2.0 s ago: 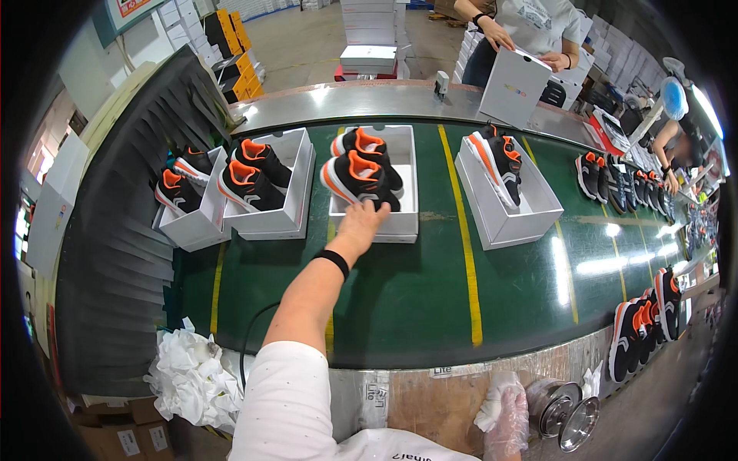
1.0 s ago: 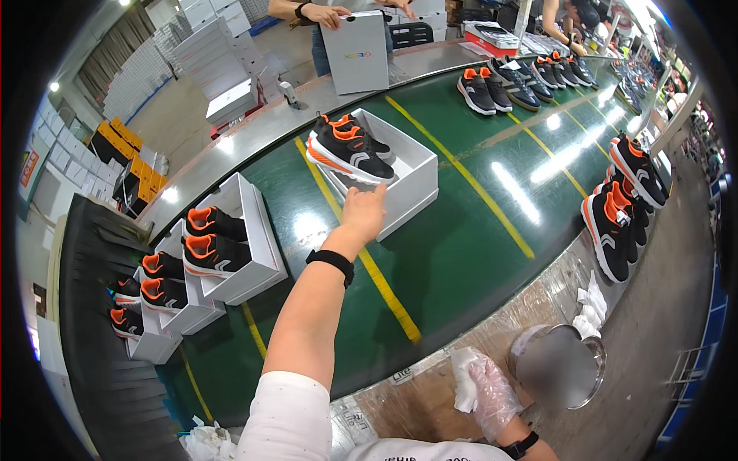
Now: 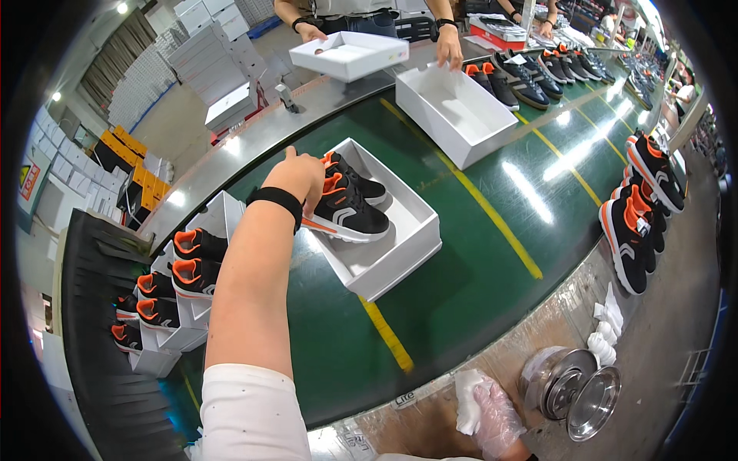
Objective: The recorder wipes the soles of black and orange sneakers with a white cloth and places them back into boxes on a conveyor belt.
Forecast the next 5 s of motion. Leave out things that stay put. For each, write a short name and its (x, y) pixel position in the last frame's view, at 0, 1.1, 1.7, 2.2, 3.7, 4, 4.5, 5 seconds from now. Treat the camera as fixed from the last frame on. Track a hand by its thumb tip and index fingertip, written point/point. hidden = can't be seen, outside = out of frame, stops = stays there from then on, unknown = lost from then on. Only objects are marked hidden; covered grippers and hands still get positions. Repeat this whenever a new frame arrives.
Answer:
white wiping cloth: (467, 400) (605, 386) (473, 453) (412, 428) (393, 443) (476, 351) (502, 364) (510, 371)
pair of black and orange sneakers: (344, 201) (426, 434) (436, 441) (437, 436) (457, 420) (449, 417) (438, 400) (440, 399)
left hand: (305, 218)/(303, 193) (375, 421)/(404, 410) (397, 431)/(422, 424) (389, 431)/(409, 422) (404, 423)/(416, 411) (400, 414)/(411, 401) (394, 403)/(408, 392) (398, 397)/(413, 386)
right hand: (481, 390)/(477, 380) (600, 408)/(608, 386) outside/(476, 458) (429, 436)/(413, 430) (425, 438)/(407, 428) (479, 363)/(474, 351) (496, 381)/(490, 376) (508, 382)/(509, 372)

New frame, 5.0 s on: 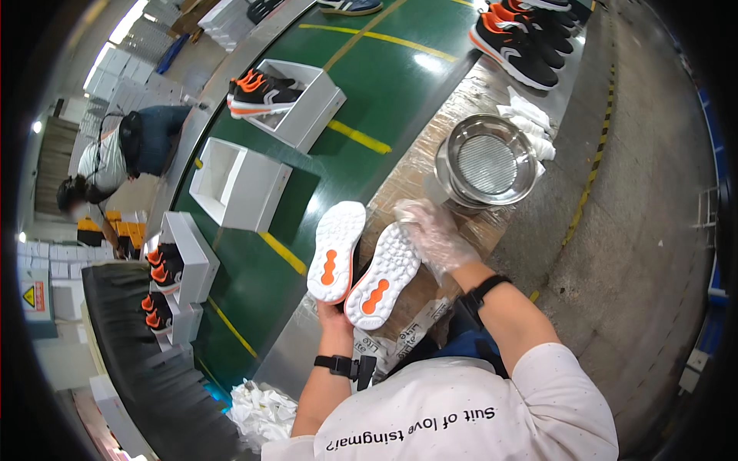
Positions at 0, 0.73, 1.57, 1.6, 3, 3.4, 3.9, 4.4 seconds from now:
white wiping cloth: (405, 212) (373, 288) (407, 232) (406, 231) (384, 228) (397, 217) (395, 202) (391, 200)
pair of black and orange sneakers: (361, 265) (380, 245) (198, 181) (195, 178) (200, 204) (197, 209) (191, 225) (191, 225)
white shoe box: (239, 184) (239, 184) (239, 184) (239, 184) (207, 189) (211, 185) (222, 213) (222, 213)
pair of black and orange sneakers: (263, 93) (263, 93) (263, 93) (263, 93) (263, 93) (263, 93) (263, 106) (236, 106)
left hand: (321, 273)/(335, 261) (332, 253)/(348, 242) (181, 176)/(168, 187) (178, 171)/(165, 182) (230, 215)/(224, 211) (232, 185)/(224, 172) (240, 136)/(245, 111) (223, 150)/(209, 119)
right hand: (409, 224)/(403, 214) (406, 297)/(376, 290) (407, 224)/(398, 208) (407, 224)/(397, 207) (384, 221)/(375, 208) (398, 209)/(394, 195) (399, 203)/(391, 185) (405, 220)/(391, 184)

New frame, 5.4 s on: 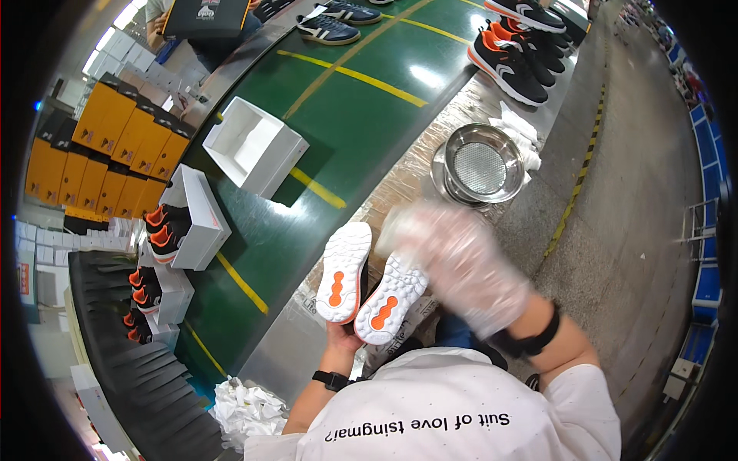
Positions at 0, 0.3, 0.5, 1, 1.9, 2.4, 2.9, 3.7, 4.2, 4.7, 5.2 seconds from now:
white wiping cloth: (392, 234) (419, 231) (371, 283) (421, 228) (395, 316) (332, 311) (328, 277) (362, 197) (378, 173) (407, 213) (397, 217)
pair of black and orange sneakers: (368, 284) (373, 285) (369, 286) (371, 283) (381, 260) (386, 253) (394, 252) (390, 266) (350, 251) (187, 181) (229, 178)
left hand: (334, 296)/(357, 286) (337, 298)/(357, 286) (328, 298)/(351, 283) (335, 293)/(357, 280) (343, 275)/(361, 264) (371, 287)/(376, 275) (346, 282)/(363, 269) (357, 272)/(370, 264) (304, 263)/(320, 251) (207, 195)/(188, 193) (229, 199)/(220, 185)
right hand: (418, 264)/(400, 242) (427, 235)/(418, 231) (375, 293)/(365, 290) (419, 246)/(411, 238) (422, 330)/(396, 324) (350, 315)/(332, 316) (350, 278)/(328, 276) (383, 220)/(358, 197) (375, 175)/(374, 168) (404, 203)/(403, 190) (395, 208)/(393, 197)

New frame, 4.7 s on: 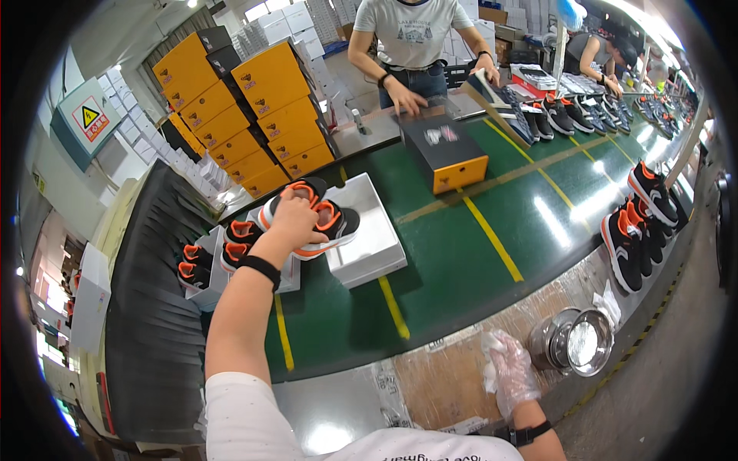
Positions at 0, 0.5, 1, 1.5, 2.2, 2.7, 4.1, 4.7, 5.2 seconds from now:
white wiping cloth: (490, 360) (481, 360) (497, 360) (583, 350) (585, 313) (592, 326) (589, 314) (590, 307) (594, 305)
pair of black and orange sneakers: (311, 218) (346, 232) (339, 233) stops
left hand: (324, 244)/(305, 227) (336, 250)/(333, 230) (387, 332)/(384, 317) (416, 378)/(414, 365) (428, 395)/(425, 380) (432, 389)/(426, 383) (429, 378)/(416, 377) (430, 376)/(418, 374) (436, 375)/(423, 373)
right hand: (493, 352)/(496, 338) (483, 352)/(485, 340) (501, 354)/(504, 333) (597, 351)/(609, 321) (588, 319)/(595, 290) (591, 322)/(589, 312) (595, 324)/(598, 305) (592, 324)/(598, 299) (596, 320)/(602, 296)

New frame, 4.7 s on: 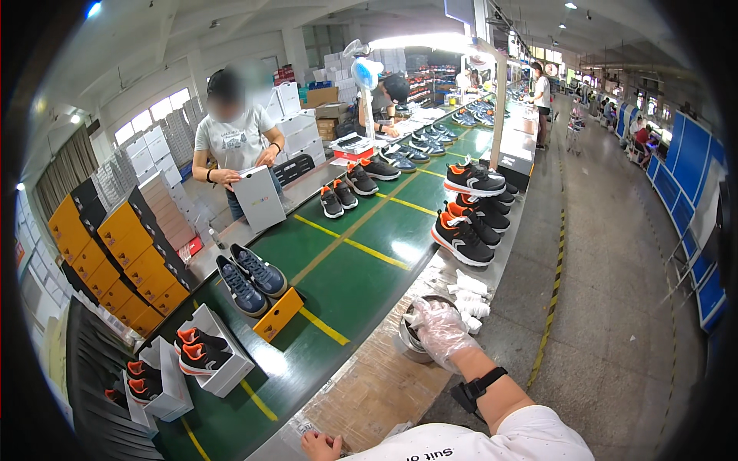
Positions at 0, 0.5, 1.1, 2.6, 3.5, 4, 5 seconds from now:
white wiping cloth: (415, 315) (418, 311) (423, 305) (437, 291) (445, 281) hidden hidden
left hand: (338, 436)/(329, 440) (341, 433)/(331, 437) (345, 430)/(335, 434) (363, 421)/(354, 428) (373, 412)/(365, 419) (378, 401)/(371, 406) (385, 413)/(378, 410)
right hand: (426, 325)/(420, 305) (428, 320)/(422, 300) (433, 316)/(427, 295) (447, 299)/(440, 273) (454, 286)/(447, 266) (402, 266)/(401, 258) (397, 247)/(399, 241)

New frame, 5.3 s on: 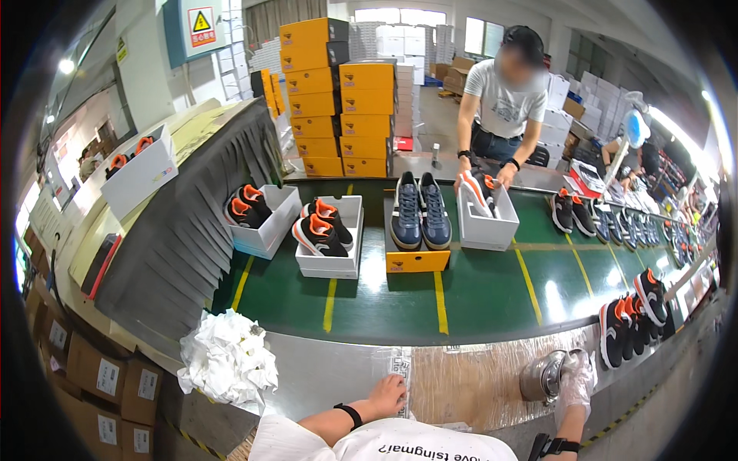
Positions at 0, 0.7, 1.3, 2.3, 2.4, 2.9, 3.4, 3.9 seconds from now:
white wiping cloth: (568, 363) (570, 368) (569, 377) (566, 368) (566, 367) (569, 359) (562, 358) (485, 369)
pair of small black and orange sneakers: (480, 194) (480, 194) (505, 196) (525, 229) (529, 279) (502, 358) (506, 367) (487, 366)
left hand: (403, 400)/(401, 396) (411, 372)/(409, 368) (476, 196)/(480, 185) (462, 213)/(466, 212) (449, 270)/(453, 270) (428, 374)/(425, 359) (433, 379)/(427, 364) (405, 357)/(427, 364)
right hand: (572, 359)/(576, 357) (569, 372)/(579, 362) (568, 372)/(578, 365) (561, 382)/(579, 361) (561, 380)/(579, 361) (567, 371)/(581, 356) (566, 368)/(572, 358) (487, 380)/(487, 371)

